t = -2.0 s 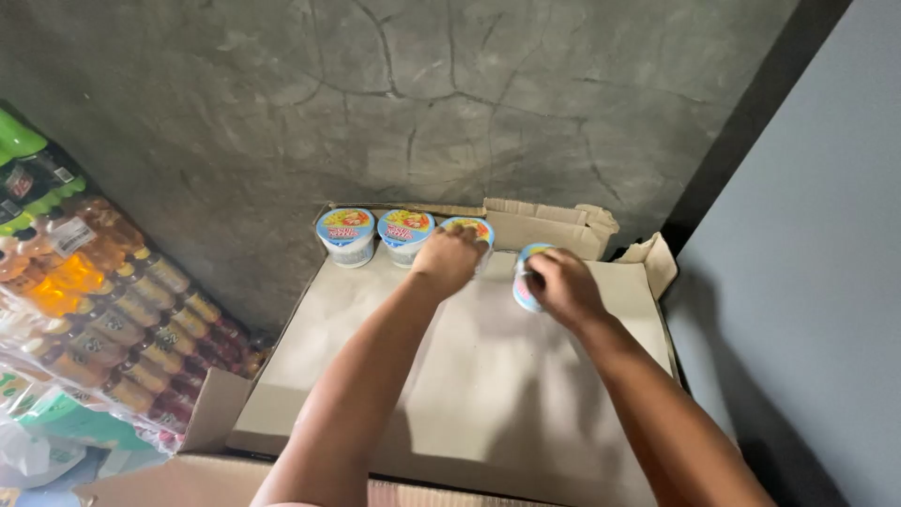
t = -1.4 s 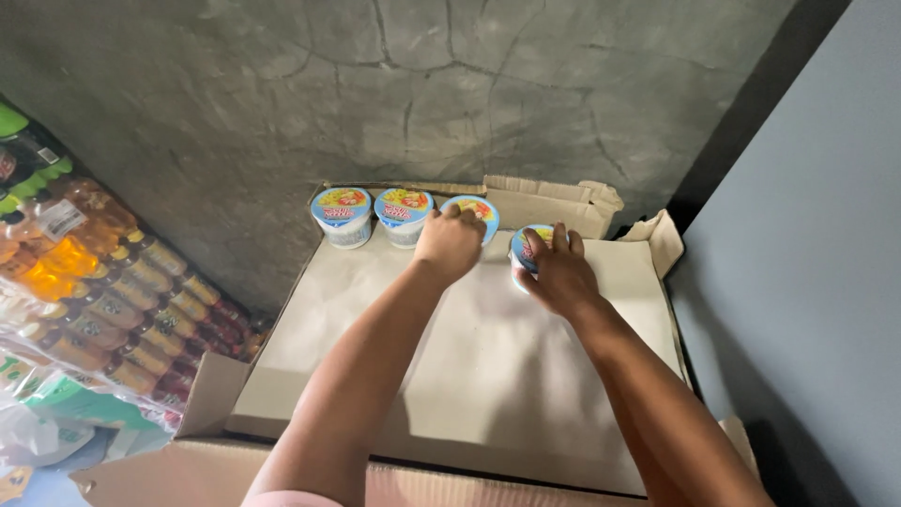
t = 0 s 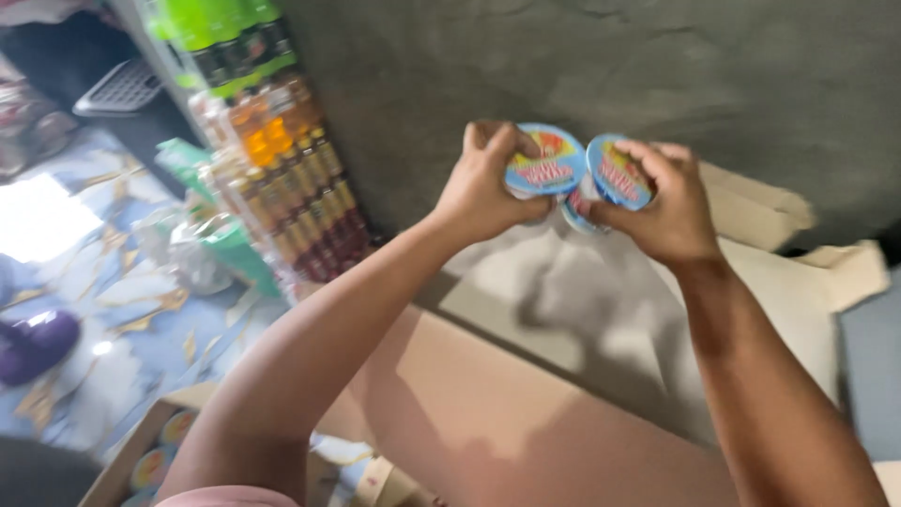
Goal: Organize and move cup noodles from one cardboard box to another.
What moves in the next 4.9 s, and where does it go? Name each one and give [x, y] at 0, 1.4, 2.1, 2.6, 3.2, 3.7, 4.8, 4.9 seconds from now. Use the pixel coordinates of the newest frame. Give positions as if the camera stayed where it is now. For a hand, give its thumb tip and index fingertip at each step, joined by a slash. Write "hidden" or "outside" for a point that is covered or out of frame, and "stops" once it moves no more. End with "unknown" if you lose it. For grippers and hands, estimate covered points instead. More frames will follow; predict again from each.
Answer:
blue-lidded noodle cup: [543, 163] [200, 459] [219, 460] stops
blue-lidded noodle cup: [614, 176] [189, 423] [252, 459] stops
blue-lidded noodle cup: [531, 152] [531, 152] [531, 152] [531, 152] [531, 152] [545, 154] [559, 164] [546, 151]
blue-lidded noodle cup: [592, 165] [592, 165] [592, 165] [592, 165] [592, 165] [607, 177] [617, 174] [611, 158]
left hand: [545, 204]/[530, 150] [219, 473]/[186, 455] [255, 455]/[226, 447] [260, 398]/[258, 390] [356, 255]/[356, 239] [551, 189]/[562, 169] [568, 189]/[538, 143] [556, 177]/[526, 137]
right hand: [585, 212]/[617, 147] [246, 451]/[222, 405] [278, 446]/[268, 423] [261, 391]/[249, 383] [368, 251]/[352, 224] [618, 208]/[628, 183] [598, 199]/[637, 174] [593, 184]/[633, 154]

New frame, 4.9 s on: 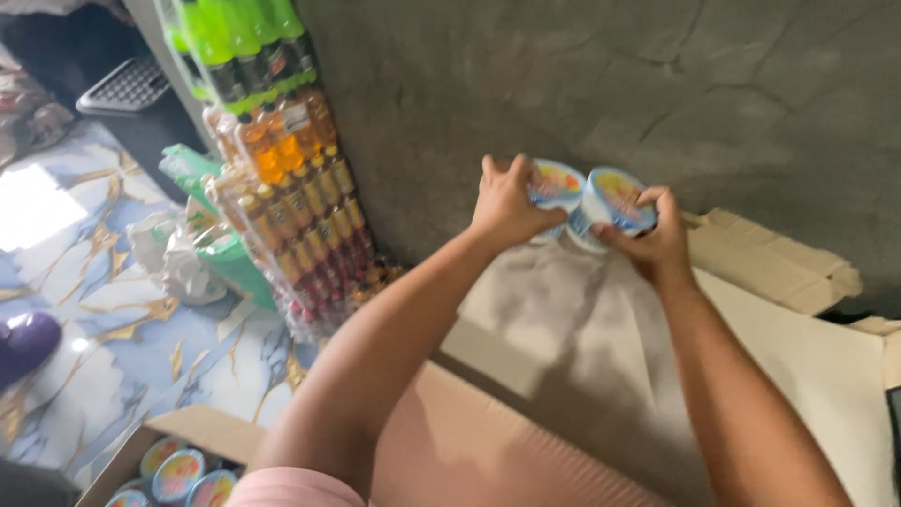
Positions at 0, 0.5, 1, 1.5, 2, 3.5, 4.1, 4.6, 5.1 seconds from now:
blue-lidded noodle cup: [552, 190] [212, 225] [73, 427] [164, 483] [172, 458] [334, 326] [358, 333] [362, 328] [340, 327]
blue-lidded noodle cup: [615, 204] [239, 226] [113, 396] [212, 450] [224, 431] [375, 328] [388, 334] [390, 326] [360, 325]
left hand: [560, 218]/[534, 175] [247, 220]/[228, 205] [117, 435]/[84, 419] [198, 495]/[167, 483] [202, 471]/[172, 459] [349, 343]/[331, 329] [370, 347]/[355, 337] [369, 343]/[361, 336] [336, 316]/[337, 311]
right hand: [596, 228]/[637, 202] [291, 236]/[320, 172] [158, 431]/[167, 376] [237, 485]/[238, 416] [243, 466]/[250, 402] [374, 348]/[391, 316] [384, 353]/[400, 324] [387, 346]/[395, 327] [362, 328]/[370, 312]

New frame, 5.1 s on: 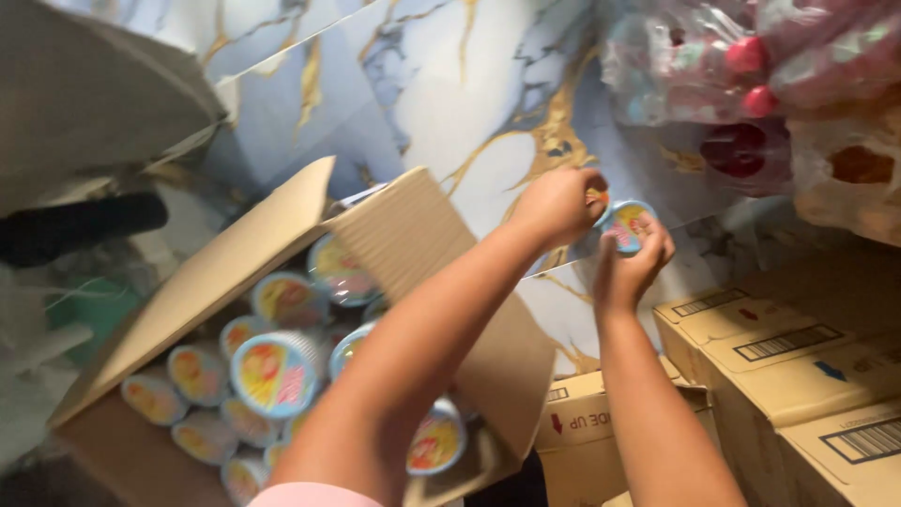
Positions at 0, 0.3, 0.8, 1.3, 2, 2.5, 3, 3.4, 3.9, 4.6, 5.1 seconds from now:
blue-lidded noodle cup: [275, 373] [275, 373] [288, 357] [253, 378] [533, 256] [529, 243] [542, 212] [550, 206] stops
blue-lidded noodle cup: [355, 352] [355, 352] [367, 351] [329, 382] [576, 289] [569, 279] [581, 244] stops
blue-lidded noodle cup: hidden [263, 449] [263, 449] [263, 449] [263, 449] [263, 449] [263, 449] [263, 449] [263, 449] [296, 373] [370, 366]
blue-lidded noodle cup: [432, 441] [432, 441] [432, 441] [432, 441] [432, 441] [432, 441] [432, 441] [432, 441] [432, 441] [402, 380] [501, 381]
left hand: [592, 208]/[596, 194] [395, 271]/[389, 248] [308, 400]/[262, 324] [282, 434]/[181, 350] [529, 299]/[548, 228] [536, 277]/[528, 213] [544, 237]/[531, 199] [551, 228]/[552, 208] [283, 346]/[272, 310] [321, 420]/[302, 336] [393, 415]/[377, 329]
right hand: [605, 237]/[639, 218] [480, 267]/[498, 234] [344, 386]/[333, 325] [334, 411]/[327, 337] [545, 297]/[598, 260] [541, 284]/[600, 259] [551, 252]/[607, 220] [562, 257]/[612, 238] [382, 305]/[388, 269] [376, 406]/[394, 341] [463, 399]/[528, 342]

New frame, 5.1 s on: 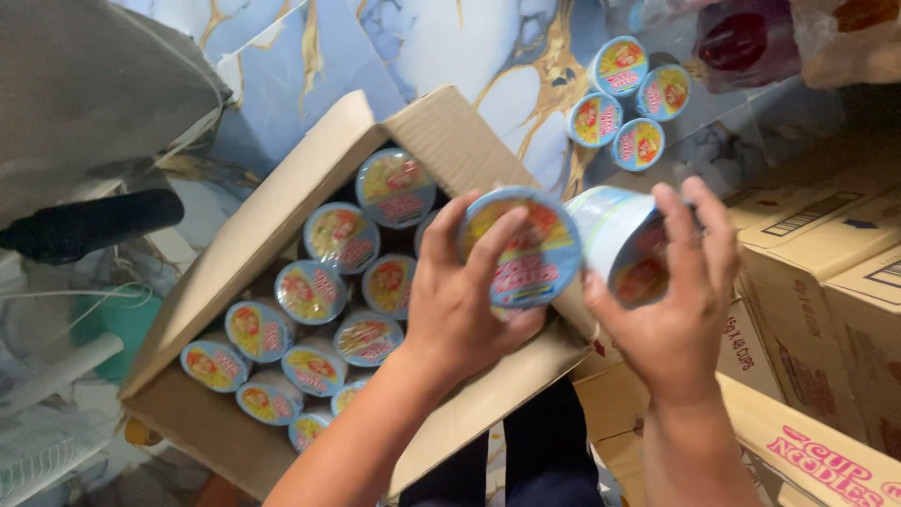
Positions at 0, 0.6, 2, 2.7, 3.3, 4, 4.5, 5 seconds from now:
blue-lidded noodle cup: [518, 248] [597, 191] [621, 129] [599, 121] stops
blue-lidded noodle cup: [628, 246] [650, 218] [671, 146] [648, 148] stops
blue-lidded noodle cup: [369, 338] [369, 338] [369, 338] [369, 338] [382, 290] [358, 300] [533, 192] [621, 163]
blue-lidded noodle cup: [393, 286] [393, 286] [393, 286] [393, 286] [424, 239] [410, 252] [631, 169] [686, 176]
left hand: [529, 303]/[516, 213] [622, 224]/[618, 157] [648, 134]/[640, 122] [378, 352]/[356, 317] [425, 319]/[378, 250] [397, 323]/[344, 264] [561, 234]/[541, 133] [639, 198]/[630, 121]
right hand: [591, 275]/[662, 194] [620, 223]/[670, 190] [647, 156]/[678, 145] [401, 289]/[386, 246] [404, 274]/[395, 223] [393, 293]/[378, 228] [597, 197]/[671, 133] [664, 173]/[732, 146]

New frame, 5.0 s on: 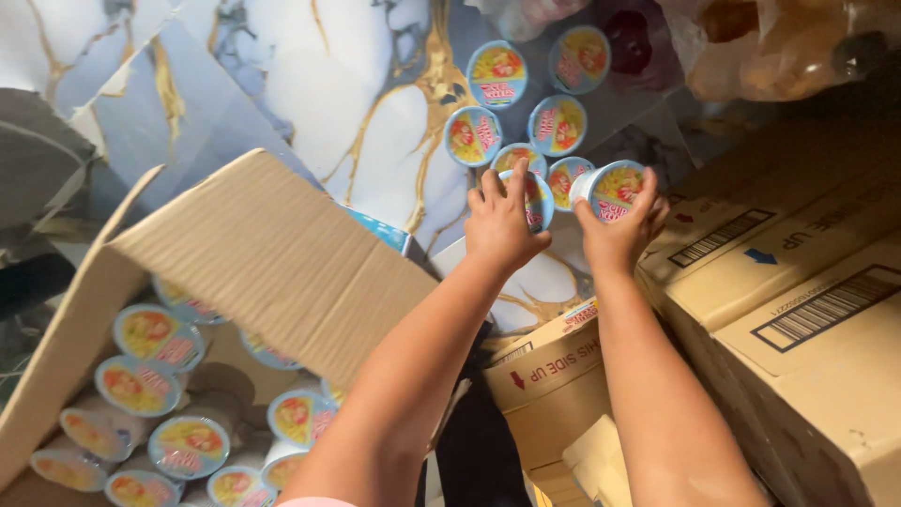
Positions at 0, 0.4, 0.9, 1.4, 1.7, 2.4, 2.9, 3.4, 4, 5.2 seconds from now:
blue-lidded noodle cup: [522, 201] [520, 203] [510, 184] hidden hidden hidden [489, 224] stops
blue-lidded noodle cup: [615, 193] [625, 145] [609, 117] [605, 132] stops
blue-lidded noodle cup: [158, 338] [158, 338] [158, 338] [158, 338] [158, 338] [193, 309] [197, 299] [180, 305] [168, 323] [491, 133]
blue-lidded noodle cup: [190, 300] [190, 300] [190, 300] [190, 300] [190, 300] [266, 234] [283, 215] [257, 229] [214, 266] [567, 152]
left hand: [545, 241]/[521, 157] [528, 241]/[527, 167] [523, 211]/[508, 156] [534, 177]/[527, 156] [393, 270]/[388, 251] [257, 338]/[188, 290] [263, 325]/[204, 294] [248, 322]/[195, 309] [237, 340]/[180, 321] [503, 172]/[480, 128]
right hand: [579, 203]/[647, 168] [591, 148]/[654, 138] [574, 147]/[624, 113] [571, 177]/[618, 152] [469, 188]/[510, 139] [279, 291]/[280, 222] [315, 258]/[308, 203] [280, 272]/[264, 191] [234, 310]/[220, 209] [528, 170]/[586, 128]

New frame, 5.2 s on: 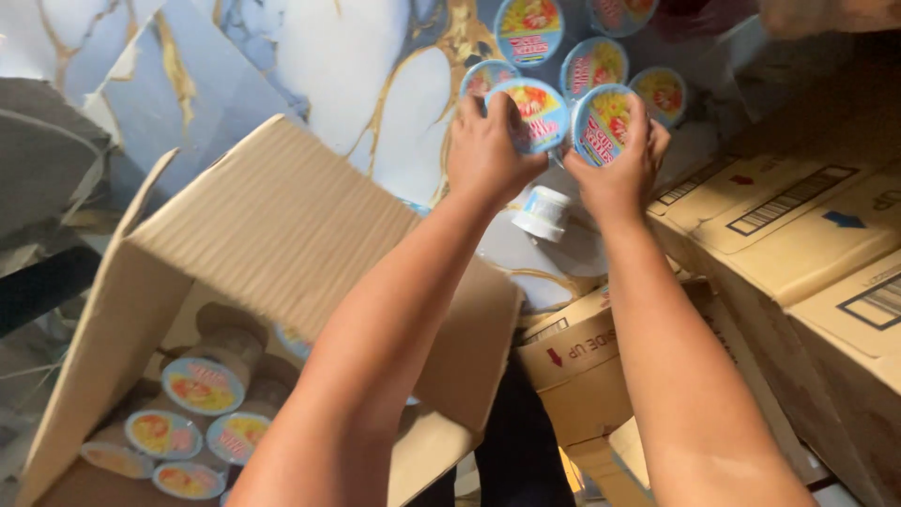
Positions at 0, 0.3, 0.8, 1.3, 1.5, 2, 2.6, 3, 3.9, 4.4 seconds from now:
blue-lidded noodle cup: [527, 117] [539, 59] [562, 30] stops
blue-lidded noodle cup: [610, 127] [617, 84] [626, 51] [621, 69] stops
blue-lidded noodle cup: [203, 384] [203, 384] [203, 384] [203, 384] [203, 384] [261, 357] [280, 327] [231, 382] [515, 140] [522, 95]
blue-lidded noodle cup: [296, 351] [296, 351] [296, 351] [296, 351] [296, 351] [380, 285] [350, 291] [329, 365] [578, 171] [582, 134]
left hand: [541, 159]/[511, 113] [555, 101]/[523, 70] [539, 102]/[539, 58] [483, 127]/[476, 104] [357, 242]/[353, 220] [315, 378]/[258, 333] [328, 353]/[254, 305] [289, 413]/[174, 385] [524, 186]/[512, 124] [526, 144]/[520, 99]
right hand: [566, 152]/[630, 97] [580, 109]/[644, 55] [602, 94]/[663, 46] [541, 119]/[575, 71] [425, 217]/[423, 198] [370, 339]/[348, 278] [357, 333]/[332, 261] [334, 406]/[301, 347] [540, 192]/[598, 139] [552, 161]/[606, 113]

